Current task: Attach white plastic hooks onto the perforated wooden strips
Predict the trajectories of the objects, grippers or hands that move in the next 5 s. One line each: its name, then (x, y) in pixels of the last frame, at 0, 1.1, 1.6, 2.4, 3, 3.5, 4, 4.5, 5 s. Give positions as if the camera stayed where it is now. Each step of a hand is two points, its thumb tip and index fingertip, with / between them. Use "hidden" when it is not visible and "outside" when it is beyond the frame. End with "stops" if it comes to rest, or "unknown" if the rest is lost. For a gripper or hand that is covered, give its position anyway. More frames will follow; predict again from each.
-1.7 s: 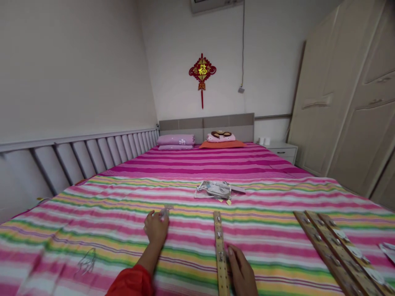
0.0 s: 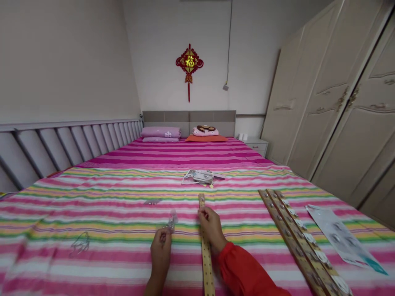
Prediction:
clear adhesive hook: (173, 219) (174, 225) (184, 218) (212, 246) (208, 246) (207, 242) stops
clear adhesive hook: hidden (168, 228) (174, 224) stops
left hand: (170, 230)/(170, 232) (170, 232)/(168, 236) (172, 229)/(169, 231) (198, 245)/(196, 248) (203, 242)/(202, 246) (204, 236)/(203, 241) (203, 235)/(201, 240) (202, 236)/(200, 238) (202, 237)/(203, 234)
right hand: (200, 212)/(197, 216) (187, 224)/(183, 222) (190, 221)/(190, 227) (215, 249)/(218, 260) (210, 246)/(214, 256) (211, 238)/(206, 244) (210, 236)/(204, 242) (210, 237)/(204, 242) (209, 237)/(206, 244)

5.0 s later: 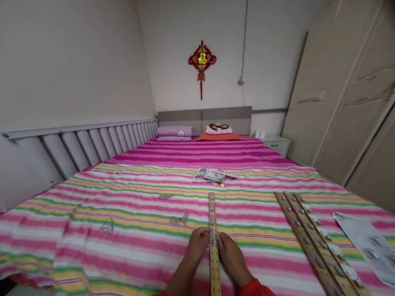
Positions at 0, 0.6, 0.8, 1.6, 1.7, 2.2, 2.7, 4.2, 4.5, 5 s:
clear adhesive hook: (184, 219) (184, 219) (183, 220) (183, 223) (180, 220) (180, 220) (210, 258) (215, 263) stops
left hand: (210, 234)/(212, 231) (183, 223)/(183, 226) (183, 225)/(184, 228) (179, 228)/(180, 223) (175, 227)/(177, 220) (172, 227)/(173, 218) (187, 245)/(189, 242) (211, 254)/(210, 256) (211, 253)/(209, 258) (192, 235)/(192, 241)
right hand: (217, 235)/(214, 241) (225, 232)/(228, 244) (211, 225)/(216, 234) (187, 218)/(187, 222) (186, 217)/(186, 221) (186, 221)/(184, 223) (212, 258)/(217, 271) (219, 257)/(217, 268) (218, 261)/(214, 265) (219, 259)/(224, 273)

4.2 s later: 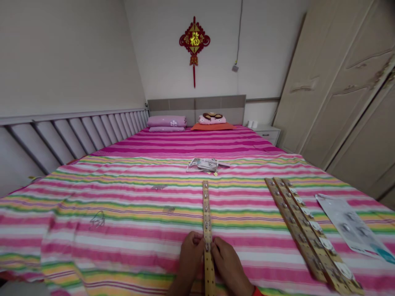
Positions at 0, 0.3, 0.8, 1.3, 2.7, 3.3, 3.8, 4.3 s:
clear adhesive hook: (169, 209) (169, 209) (169, 209) hidden hidden (216, 286) (210, 276) (208, 271)
left hand: (205, 237)/(204, 239) (204, 237)/(203, 241) (186, 221)/(186, 227) (174, 207)/(176, 211) outside (204, 269)/(201, 276) (207, 265)/(202, 267) (204, 260)/(202, 262)
right hand: (212, 240)/(210, 249) (211, 242)/(207, 247) (212, 241)/(216, 253) (213, 240)/(221, 252) (217, 277)/outside (221, 274)/(221, 285) (215, 264)/(221, 278) (213, 257)/(217, 269)

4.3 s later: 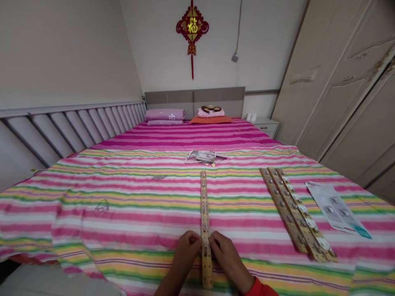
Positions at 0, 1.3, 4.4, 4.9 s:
clear adhesive hook: (206, 249) hidden (207, 234) (207, 234)
clear adhesive hook: (159, 178) (159, 178) (184, 228) (213, 278)

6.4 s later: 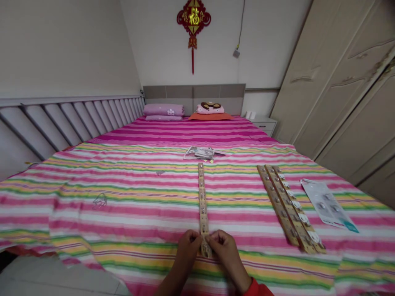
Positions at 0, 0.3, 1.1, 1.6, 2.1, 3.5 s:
left hand: (201, 236)/(199, 240) (201, 236)/(199, 240) (203, 235)/(198, 235) (206, 233)/(204, 240) (207, 236)/(207, 241) (204, 234)/(204, 245)

